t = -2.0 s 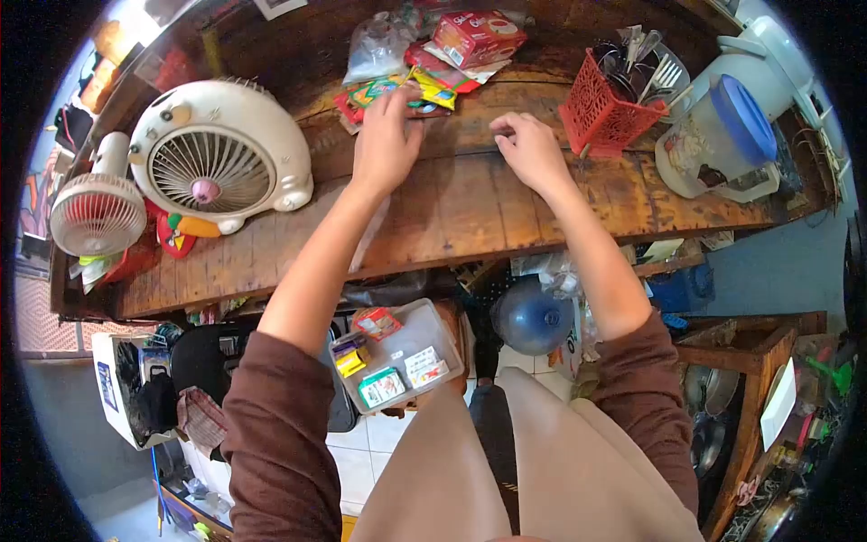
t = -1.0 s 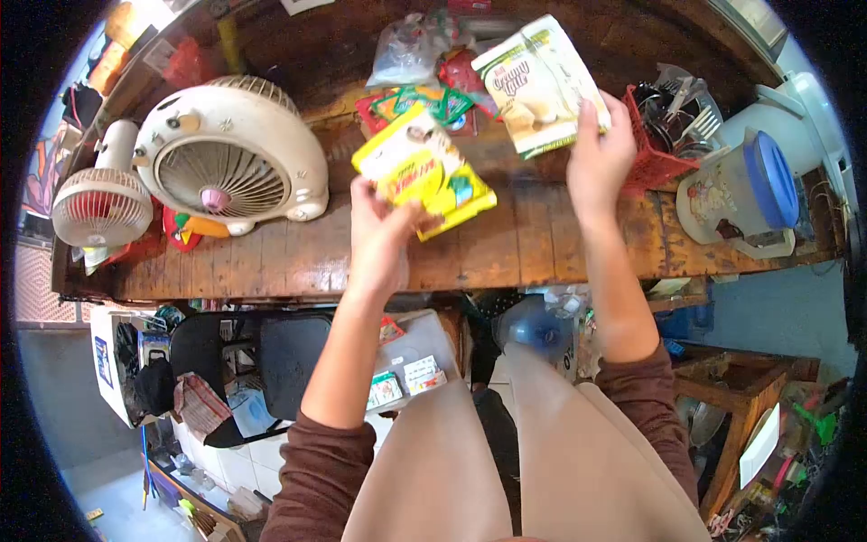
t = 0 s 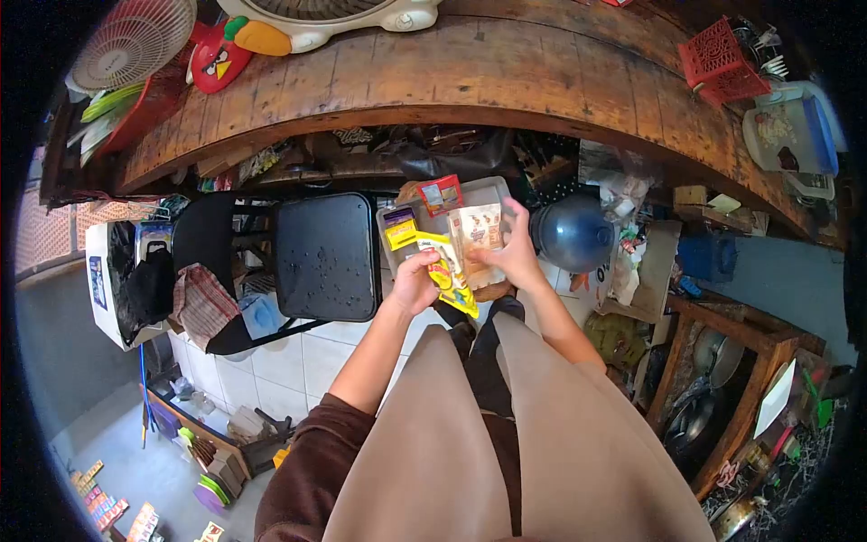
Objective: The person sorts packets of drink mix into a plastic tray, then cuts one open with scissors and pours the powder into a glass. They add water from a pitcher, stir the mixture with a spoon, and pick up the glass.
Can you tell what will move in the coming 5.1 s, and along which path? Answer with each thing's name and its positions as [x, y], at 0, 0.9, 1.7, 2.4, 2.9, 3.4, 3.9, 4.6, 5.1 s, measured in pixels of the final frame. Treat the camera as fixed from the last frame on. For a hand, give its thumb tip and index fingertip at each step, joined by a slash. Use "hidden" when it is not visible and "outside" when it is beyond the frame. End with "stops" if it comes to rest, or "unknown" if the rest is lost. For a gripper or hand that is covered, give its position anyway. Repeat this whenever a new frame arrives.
yellow drink packet: [446, 274] [454, 208] [455, 195] stops
creamy latte packet: [477, 241] [496, 202] [458, 210] [447, 216] [446, 217] [448, 215] [452, 211] [485, 189] [485, 189]
green drink sachet: hidden hidden hidden hidden hidden hidden hidden outside [627, 9]
left hand: [433, 251]/[453, 242] [442, 231]/[447, 211] [442, 190]/[446, 183] [441, 206]/[442, 183] [431, 209]/[428, 176] [438, 224]/[436, 190] [441, 220]/[435, 186] outside outside
right hand: [473, 248]/[504, 200] [520, 205]/[523, 194] [466, 210]/[469, 193] [439, 217]/[466, 201] [449, 218]/[468, 196] [448, 214]/[471, 194] [462, 221]/[485, 195] outside [631, 34]/[634, 26]

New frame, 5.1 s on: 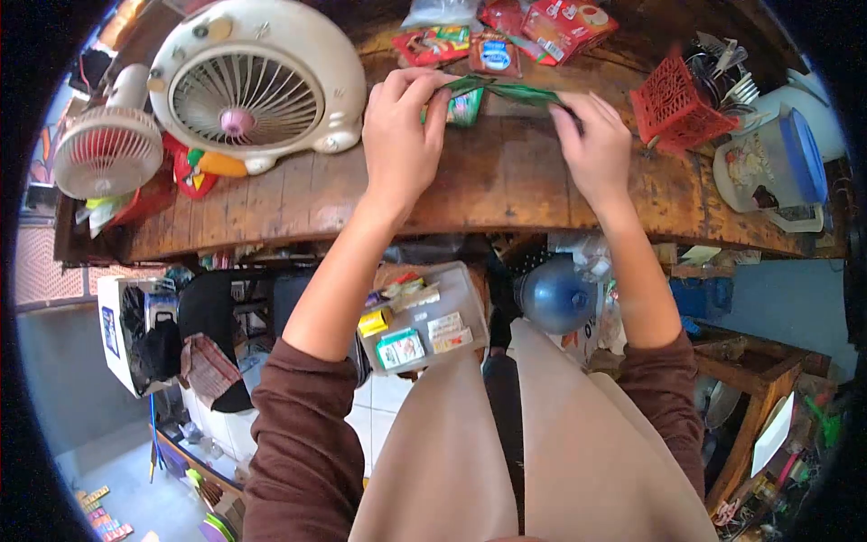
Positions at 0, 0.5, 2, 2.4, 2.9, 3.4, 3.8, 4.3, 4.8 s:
green drink sachet: [462, 85] [455, 285] [443, 275] [437, 274] [442, 276] [442, 276] [442, 276] [442, 276] hidden
green drink sachet: [526, 95] [460, 309] [446, 279] [440, 278] [443, 280] [443, 280] [443, 280] [443, 280] hidden
green drink sachet: [461, 107] [461, 107] [461, 107] [461, 107] [461, 107] [472, 99] [452, 103] [462, 135] [426, 289]
green drink sachet: hidden hidden hidden hidden hidden hidden hidden [512, 44] [505, 298]
left hand: [446, 97]/[447, 83] [449, 288]/[447, 279] [429, 323]/[437, 307] [416, 323]/[424, 304] [428, 314]/[437, 309] [490, 120]/[462, 84] [466, 121]/[460, 96] [440, 153]/[438, 139] [411, 286]/[404, 268]
right hand: [549, 114]/[552, 102] [471, 318]/[469, 316] [454, 280]/[453, 270] [448, 278]/[449, 266] [452, 284]/[452, 282] [491, 65]/[492, 47] [462, 45]/[454, 33] [531, 55]/[541, 48] [518, 301]/[513, 283]

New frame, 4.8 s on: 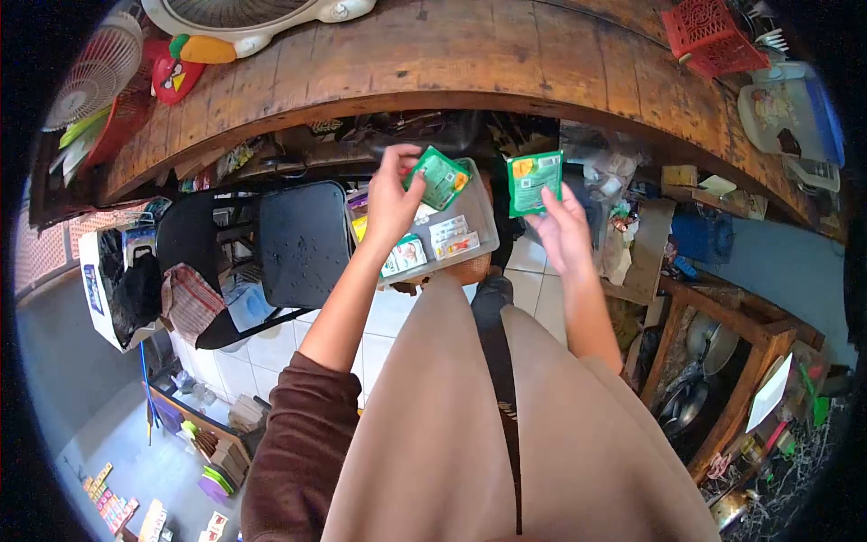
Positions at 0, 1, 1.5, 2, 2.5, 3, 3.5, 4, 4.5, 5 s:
green drink sachet: [438, 178] [460, 169] [454, 169] [460, 170] [457, 166] [457, 166] hidden hidden hidden hidden
green drink sachet: [535, 183] [466, 171] [464, 172] [466, 175] [459, 171] [459, 171] hidden hidden hidden hidden
red drink packet: outside outside outside outside outside outside [455, 34] [405, 213] [421, 196] [421, 195]
brown and blue sachet: hidden outside outside outside outside outside [602, 20] [477, 216] [452, 183] [452, 179]
left hand: [421, 173]/[413, 153] [447, 169]/[452, 166] [448, 177]/[452, 168] [454, 186]/[457, 155] outside outside [402, 35]/[420, 24] [400, 218]/[384, 202] [406, 209]/[404, 198] [405, 199]/[399, 187]
right hand: [545, 191]/[538, 174] [457, 194]/[460, 190] [465, 180]/[463, 170] [471, 184]/[481, 164] [594, 46]/[599, 27] outside [644, 22]/[627, 12] [489, 215]/[483, 206] [455, 183]/[448, 181] [432, 217]/[432, 201]

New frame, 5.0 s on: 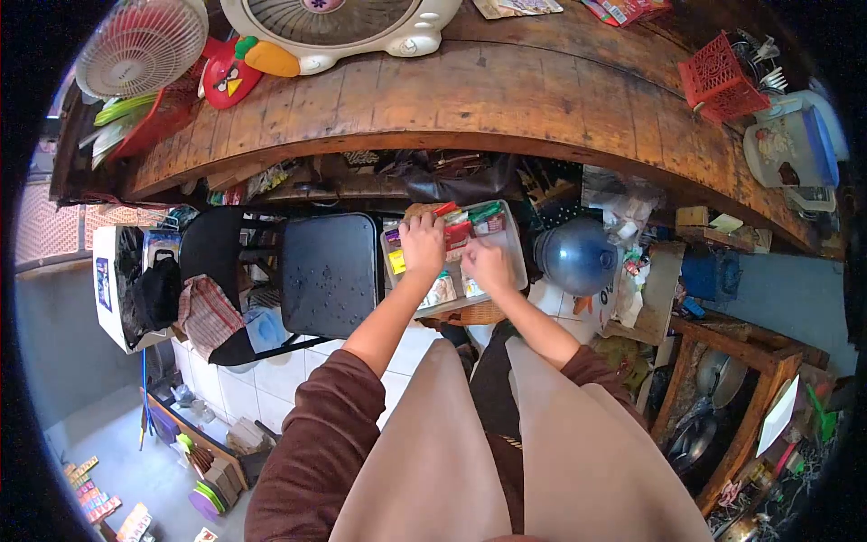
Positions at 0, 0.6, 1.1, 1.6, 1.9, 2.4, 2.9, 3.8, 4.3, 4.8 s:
red drink packet: [457, 233] [456, 251] [451, 247] [450, 243] [449, 243] [445, 229] [443, 237] stops
white and orange drink packet: [518, 7] [518, 7] [518, 7] [518, 7] [518, 7] [518, 7] [518, 7] outside outside [496, 165]
red tea box: [627, 9] [627, 9] [627, 9] [627, 9] [627, 9] [627, 9] [627, 9] [626, 2] [650, 30] [650, 30]
left hand: [442, 235]/[437, 224] [442, 256]/[442, 243] [438, 250]/[439, 232] [433, 248]/[434, 235] [442, 251]/[435, 236] [438, 239]/[434, 215] [552, 135]/[553, 113] [553, 17]/outside [540, 8]/outside [473, 162]/[446, 146]
right hand: [466, 254]/[467, 239] [456, 266]/[465, 245] [462, 246]/[457, 246] [467, 244]/[467, 236] [462, 251]/[459, 245] [457, 245]/[460, 244] [600, 130]/[595, 113] outside outside [606, 138]/[591, 125]

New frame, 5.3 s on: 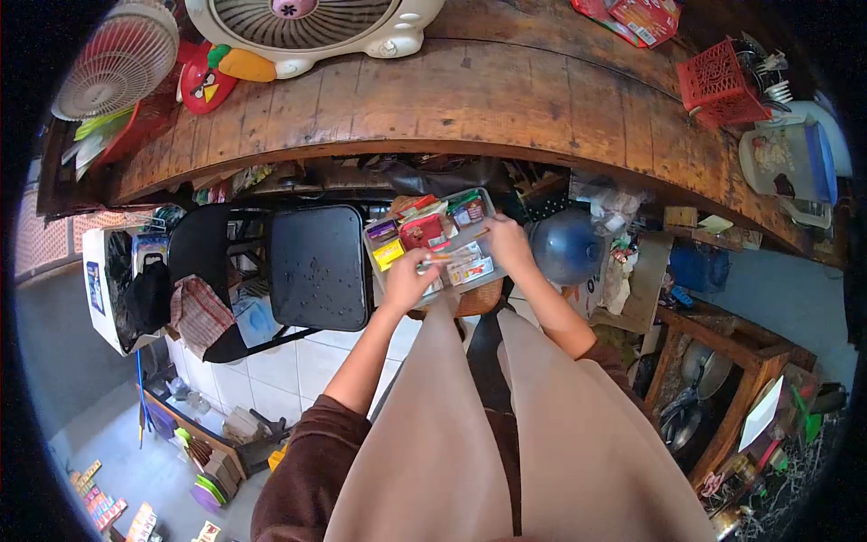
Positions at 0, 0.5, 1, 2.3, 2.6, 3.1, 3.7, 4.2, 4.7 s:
white and orange drink packet: [433, 260] [440, 239] [434, 230] stops
orange drink sachet: [467, 240] [468, 225] [471, 220] [471, 220] [471, 220] [471, 220] [471, 220] hidden hidden
green drink sachet: hidden hidden hidden outside outside outside [436, 239] [484, 215] [479, 206]
green drink sachet: hidden hidden hidden outside outside [585, 4] [498, 239] [490, 219] [484, 216]
left hand: [435, 263]/[432, 255] [424, 247]/[424, 237] [414, 231]/[411, 212] outside outside outside [420, 229]/[417, 221] [481, 221]/[485, 213] [474, 217]/[485, 210]
right hand: [490, 230]/[484, 226] [477, 225]/[481, 209] [439, 268]/[435, 256] outside outside outside/[618, 3] [506, 241]/[507, 235] [486, 232]/[484, 230] [486, 230]/[483, 224]

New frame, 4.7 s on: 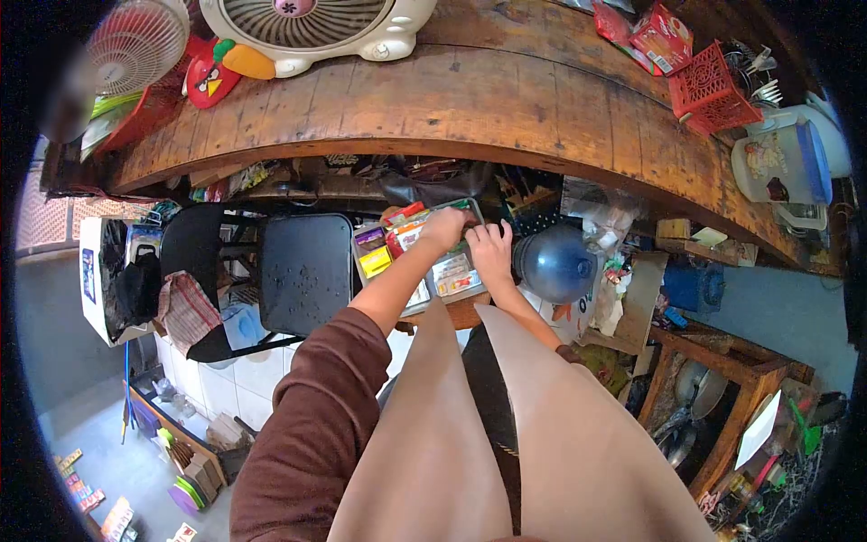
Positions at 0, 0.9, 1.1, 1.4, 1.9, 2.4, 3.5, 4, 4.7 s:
green drink sachet: [474, 228] [455, 239] [455, 239] [455, 239] [455, 239] [455, 239] [455, 239] hidden hidden
orange drink sachet: outside outside outside outside outside outside [399, 256] [465, 241] [469, 239]
small red sachet: outside outside outside outside outside hidden [473, 244] [484, 259] hidden
left hand: [463, 228]/[474, 221] [586, 13]/[582, 4] outside outside outside outside [403, 260]/[396, 245] [457, 237]/[458, 229] [457, 240]/[456, 218]
right hand: [474, 240]/[471, 234] [599, 25]/[599, 17] outside outside outside outside [471, 260]/[482, 234] [495, 262]/[487, 257] [471, 264]/[468, 258]

